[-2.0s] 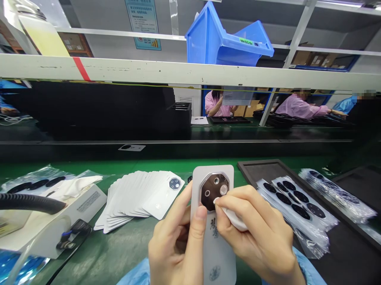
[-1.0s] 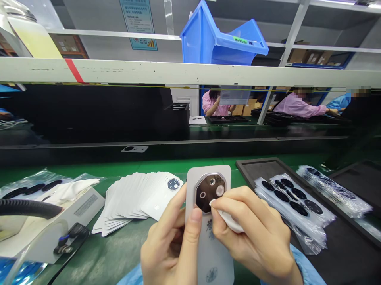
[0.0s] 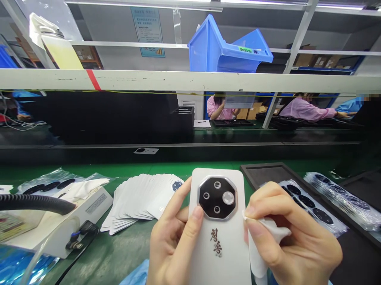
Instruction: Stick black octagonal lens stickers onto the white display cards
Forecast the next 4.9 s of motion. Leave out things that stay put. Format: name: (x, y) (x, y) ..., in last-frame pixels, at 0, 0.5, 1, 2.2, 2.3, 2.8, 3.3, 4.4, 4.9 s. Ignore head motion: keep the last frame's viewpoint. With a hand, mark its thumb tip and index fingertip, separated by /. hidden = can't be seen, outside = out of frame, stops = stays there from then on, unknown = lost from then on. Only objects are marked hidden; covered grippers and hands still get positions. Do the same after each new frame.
white display card: (218, 240) (206, 244) (213, 258) stops
white wiping cloth: (262, 244) (245, 191) (225, 186) (221, 188) (221, 188) (221, 188) (226, 203) hidden hidden
black octagonal lens sticker: hidden (207, 190) (207, 190) hidden hidden (210, 184) (198, 202) (209, 219) (210, 219)
left hand: (208, 203)/(190, 179) (202, 216)/(190, 189) (206, 220)/(202, 202) (217, 193)/(213, 187) (218, 193)/(214, 188) (210, 188)/(207, 180) (196, 201)/(198, 193) (210, 234)/(212, 213) (209, 235)/(211, 213)
right hand: (247, 212)/(250, 222) (241, 175)/(242, 178) (218, 185)/(219, 181) (215, 192)/(215, 186) (215, 192)/(215, 186) (215, 191)/(215, 186) (216, 210)/(216, 194) (214, 240)/(212, 214) (215, 243)/(212, 215)

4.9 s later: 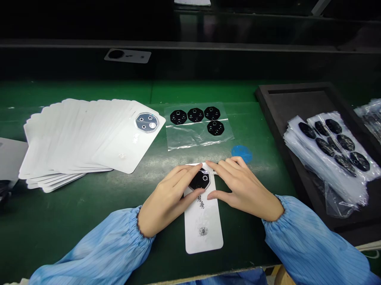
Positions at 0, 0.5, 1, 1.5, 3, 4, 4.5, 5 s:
white display card: (202, 209) (202, 209) (202, 209) (202, 209) (202, 209) (201, 208) (196, 197) (191, 184)
black octagonal lens sticker: (201, 180) (201, 180) (201, 179) (201, 179) (202, 178) (199, 176) (188, 167) (176, 156)
left hand: (200, 189)/(204, 165) (201, 188)/(205, 166) (202, 188)/(205, 166) (203, 187)/(205, 167) (203, 186)/(207, 168) (204, 198)/(198, 161) (203, 205)/(190, 143) (173, 154)/(172, 140)
right hand: (207, 196)/(205, 164) (206, 196)/(204, 164) (206, 196)/(204, 164) (206, 195)/(206, 163) (207, 195)/(205, 163) (210, 190)/(190, 182) unknown

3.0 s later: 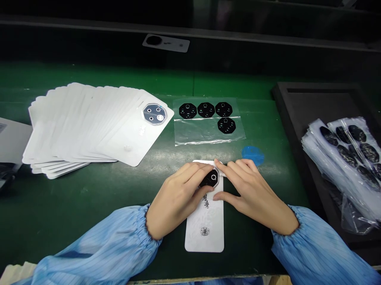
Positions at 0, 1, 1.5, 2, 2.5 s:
white display card: (205, 207) (207, 208) (204, 194) (200, 179) (264, 60)
black octagonal lens sticker: (210, 178) (206, 176) (197, 164) (187, 152) (274, 45)
left hand: (210, 187)/(216, 169) (211, 199)/(208, 160) (213, 210)/(201, 140) (183, 151)/(181, 136) (182, 153)/(193, 151)
right hand: (213, 196)/(213, 163) (217, 191)/(197, 181) unknown

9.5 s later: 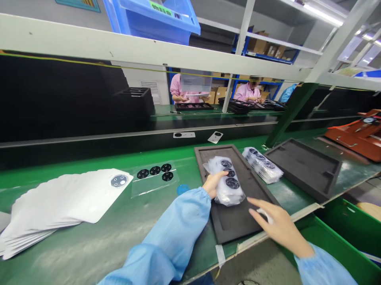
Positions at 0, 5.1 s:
left hand: (224, 170)/(226, 171) outside/(10, 274)

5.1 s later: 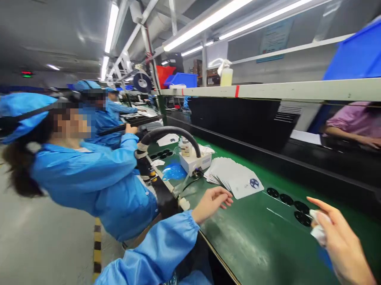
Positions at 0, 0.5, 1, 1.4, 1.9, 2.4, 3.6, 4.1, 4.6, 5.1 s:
white wiping cloth: hidden hidden (322, 257) (348, 259) hidden hidden outside (313, 251) (316, 262) hidden
white display card: (247, 185) (247, 185) (247, 185) (247, 185) (247, 185) (247, 185) (247, 185) (243, 183) (266, 237) (271, 274)
left hand: (232, 194)/(233, 198) (263, 205)/(262, 205) (261, 207)/(260, 205) (263, 215)/(266, 215) outside outside (331, 262)/(332, 262) (245, 183)/(241, 177) (263, 219)/(261, 200) (287, 239)/(286, 238)

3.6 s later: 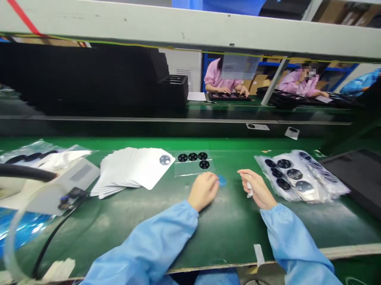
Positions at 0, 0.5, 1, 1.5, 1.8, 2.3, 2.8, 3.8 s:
white wiping cloth: (249, 189) (209, 186) (212, 192) hidden hidden hidden hidden hidden
white display card: (155, 168) (152, 166) (182, 203) (195, 221) stops
left hand: (218, 184)/(219, 183) (155, 165)/(148, 161) (173, 192)/(169, 175) (197, 190)/(196, 189) (196, 190)/(196, 191) (197, 188)/(197, 191) (194, 193)/(194, 197) (195, 191)/(196, 191)
right hand: (241, 173)/(238, 173) (201, 184)/(201, 184) (200, 196)/(202, 181) (197, 212)/(200, 187) stops

